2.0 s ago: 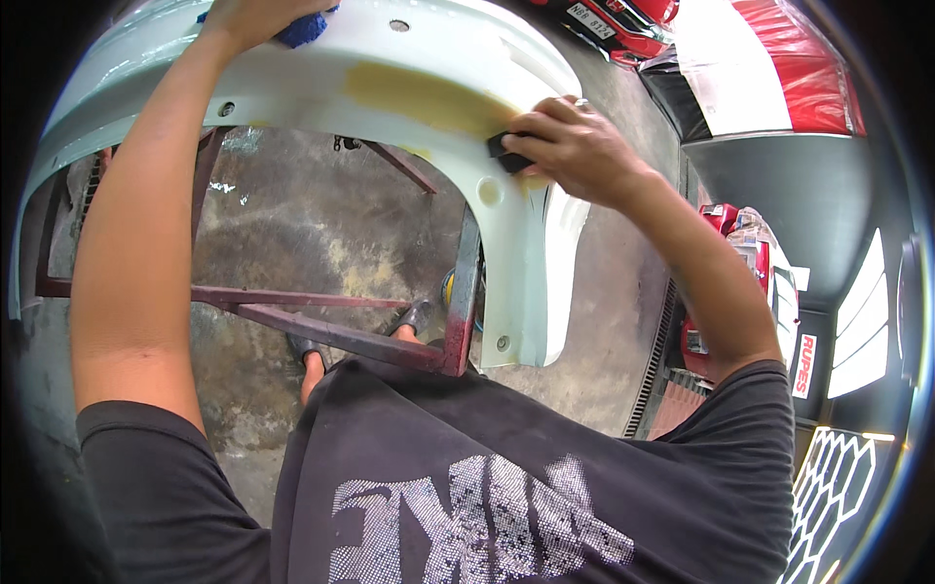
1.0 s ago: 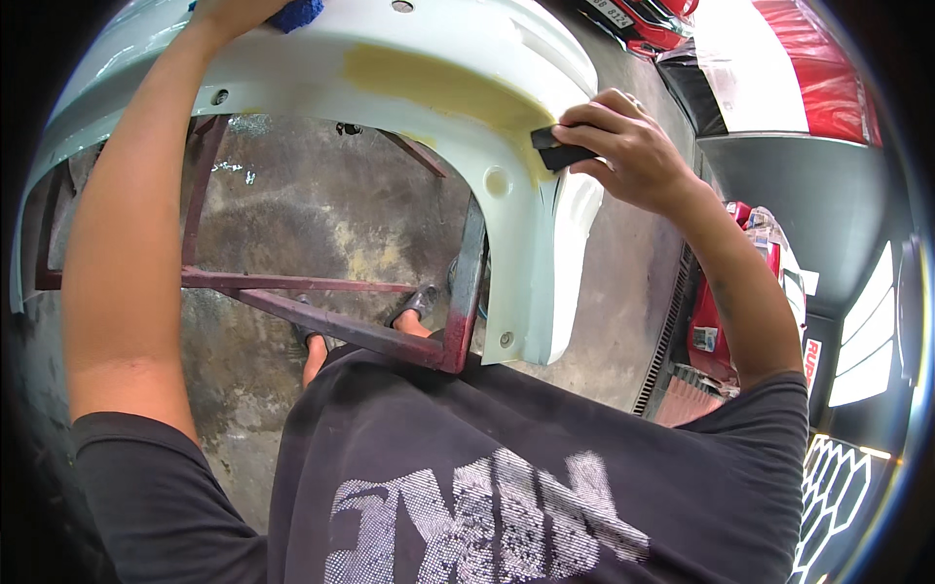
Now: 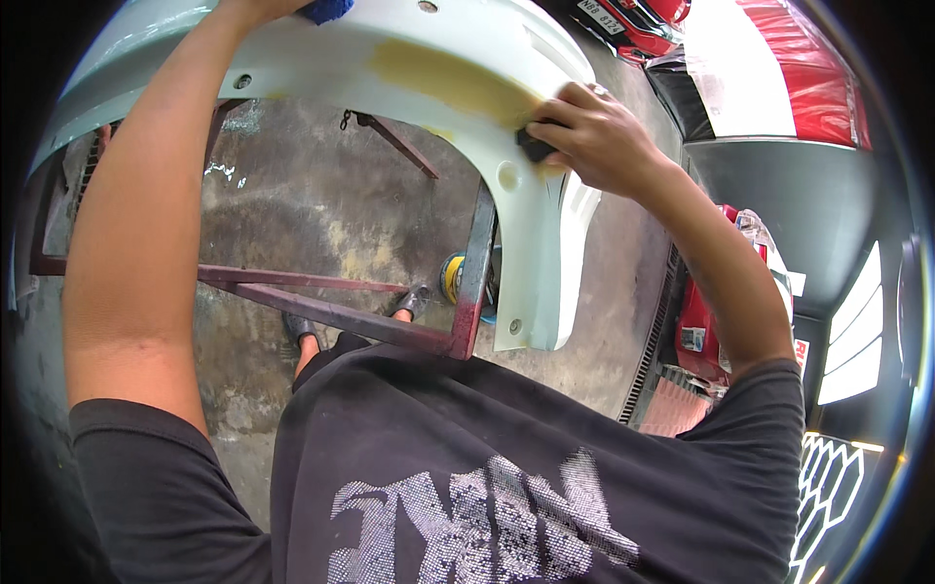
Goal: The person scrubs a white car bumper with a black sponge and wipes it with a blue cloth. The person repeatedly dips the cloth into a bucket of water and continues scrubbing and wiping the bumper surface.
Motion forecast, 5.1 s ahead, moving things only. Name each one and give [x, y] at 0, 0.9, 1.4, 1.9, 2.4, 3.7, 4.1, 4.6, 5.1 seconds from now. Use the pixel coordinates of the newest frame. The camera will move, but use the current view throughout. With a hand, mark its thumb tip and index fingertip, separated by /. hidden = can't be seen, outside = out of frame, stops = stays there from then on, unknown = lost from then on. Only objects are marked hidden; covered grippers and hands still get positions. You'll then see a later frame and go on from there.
black sanding sponge: [538, 142] [536, 141] [562, 149] [519, 133] [556, 138] [552, 134] [533, 145] [556, 175] [549, 163]
right hand: [557, 169]/[543, 140] [556, 167]/[541, 138] [570, 168]/[559, 140] [546, 158]/[530, 129] [564, 155]/[549, 128] [561, 151]/[548, 124] [553, 168]/[546, 144] [566, 181]/[559, 162] [560, 187]/[559, 169]

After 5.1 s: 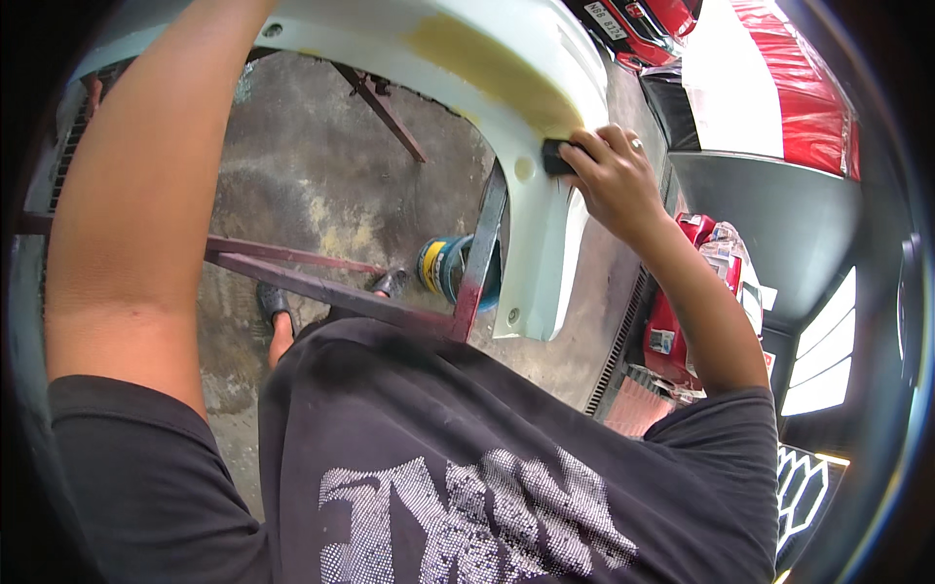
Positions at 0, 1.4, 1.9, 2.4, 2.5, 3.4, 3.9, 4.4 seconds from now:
black sanding sponge: [561, 158] [541, 125] [579, 236] stops
blue cloth: hidden outside [486, 35] [555, 119] [537, 99] outside stops
left hand: outside outside [491, 45]/[492, 14] [520, 140]/[550, 142] [497, 124]/[531, 124] [517, 116]/[576, 94] [529, 130]/[584, 113] [535, 163]/[582, 131]
right hand: [569, 182]/[571, 165] [568, 139]/[553, 114] [569, 235]/[594, 234] [563, 236]/[589, 233] stops

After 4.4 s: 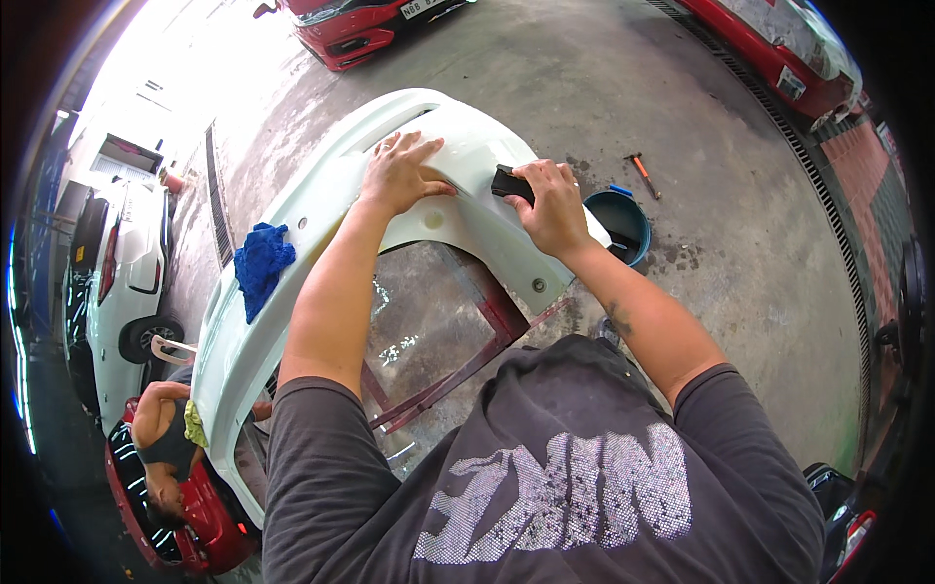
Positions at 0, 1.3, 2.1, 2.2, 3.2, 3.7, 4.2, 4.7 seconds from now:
black sanding sponge: [513, 184] [514, 185] [521, 182] [522, 181] [505, 184] [506, 205] [456, 285] [331, 440]
left hand: [451, 192]/[439, 140] [398, 204]/[361, 169] [413, 167]/[386, 154] [412, 168]/[385, 155] [382, 288]/[350, 268] [394, 350]/[362, 344] [405, 374]/[358, 343] [330, 442]/[326, 422]
right hand: [513, 199]/[517, 175] [512, 198]/[517, 174] [516, 190]/[524, 167] [518, 191]/[525, 167] [507, 200]/[508, 165] [502, 223]/[517, 162] [443, 308]/[453, 259] [341, 452]/[323, 418]

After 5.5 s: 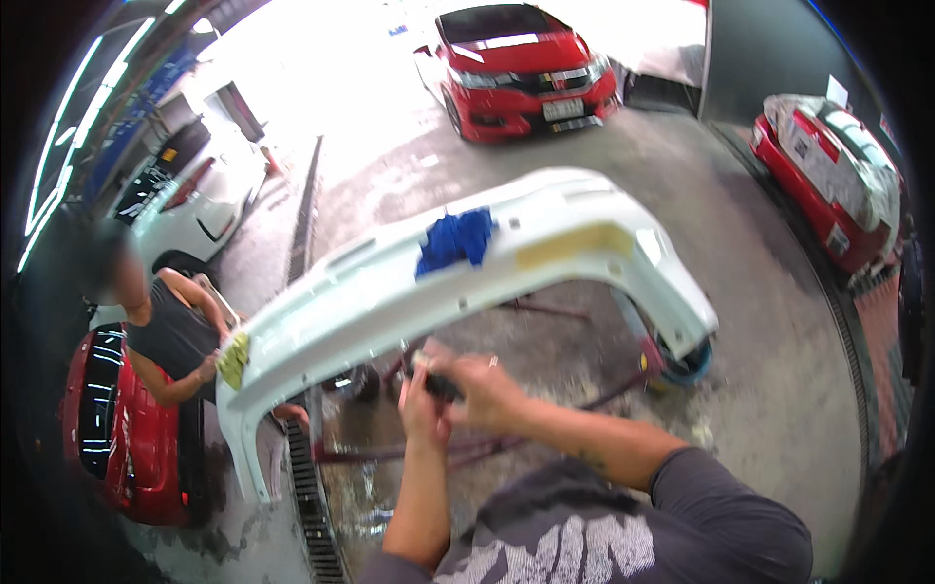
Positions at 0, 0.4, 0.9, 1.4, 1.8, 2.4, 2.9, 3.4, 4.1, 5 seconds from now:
black sanding sponge: [437, 381] [392, 439] [450, 330] [490, 259] [485, 260] [506, 259] [504, 262] [528, 249] [509, 268] [531, 252]
blue cloth: [457, 239] [439, 242] [549, 201] [630, 243] [640, 266] [646, 270] [642, 257] [642, 255] [648, 254] [660, 265]
left hand: [418, 367]/[423, 357] [372, 420]/[369, 422] [460, 326]/[436, 312] [495, 276]/[499, 257] [485, 270]/[495, 247] [509, 264]/[517, 238] [512, 265]/[525, 238] [526, 258]/[543, 233] [514, 275]/[527, 251] [528, 270]/[542, 242]
right hand: [445, 406]/[421, 359] [430, 258]/[433, 229] [540, 213]/[545, 198] [633, 244]/[644, 223] [651, 256]/[666, 242] [654, 255]/[673, 244] [653, 254]/[669, 245] [652, 256]/[667, 247] [656, 257]/[671, 247] [661, 251]/[674, 251]

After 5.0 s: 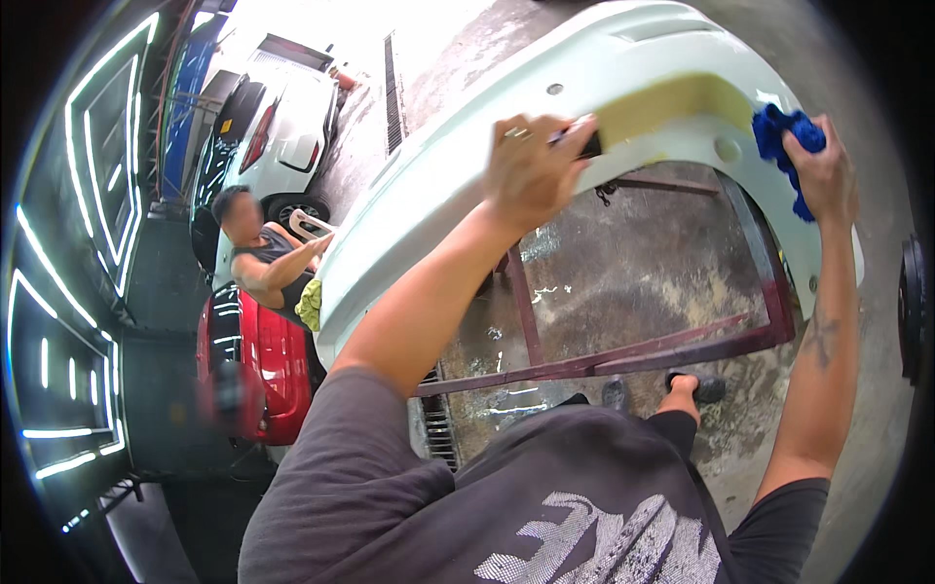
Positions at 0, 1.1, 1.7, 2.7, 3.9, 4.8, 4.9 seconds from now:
black sanding sponge: [580, 142] [615, 105] [515, 174] [604, 130] [645, 98] [600, 106] [540, 152]
blue cloth: [786, 147] [768, 140] [760, 143] [749, 156] [749, 132] [760, 129] [762, 131]
left hand: [583, 167]/[591, 124] [617, 120]/[623, 79] [527, 173]/[536, 131] [592, 146]/[604, 105] [624, 113]/[637, 75] [599, 123]/[606, 83] [553, 152]/[560, 112]
right hand: [785, 127]/[803, 127] [777, 143]/[791, 128] [776, 144]/[789, 131] [776, 138]/[786, 128] [765, 130]/[780, 119] [773, 134]/[782, 124] [778, 138]/[789, 127]

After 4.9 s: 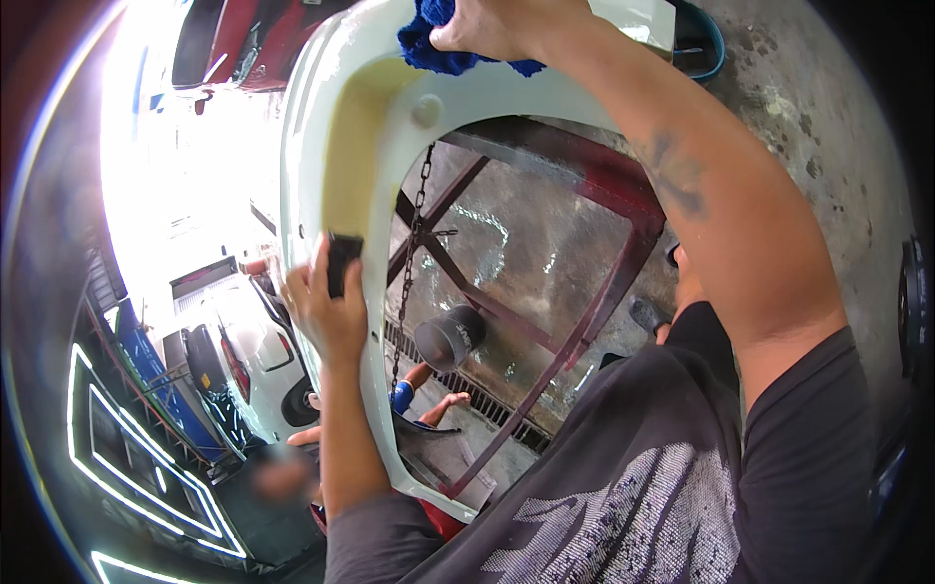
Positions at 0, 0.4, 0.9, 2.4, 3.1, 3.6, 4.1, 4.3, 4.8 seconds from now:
black sanding sponge: [342, 263] [339, 241] [295, 347] [437, 384] hidden outside outside outside [686, 13]
blue cloth: [446, 41] [456, 40] [475, 16] hidden hidden outside outside outside [687, 39]
left hand: [351, 250]/[323, 222] [352, 244]/[318, 217] [283, 349]/[278, 339] [426, 405]/[426, 389] unknown
right hand: [459, 27]/outside [455, 29]/outside outside unknown

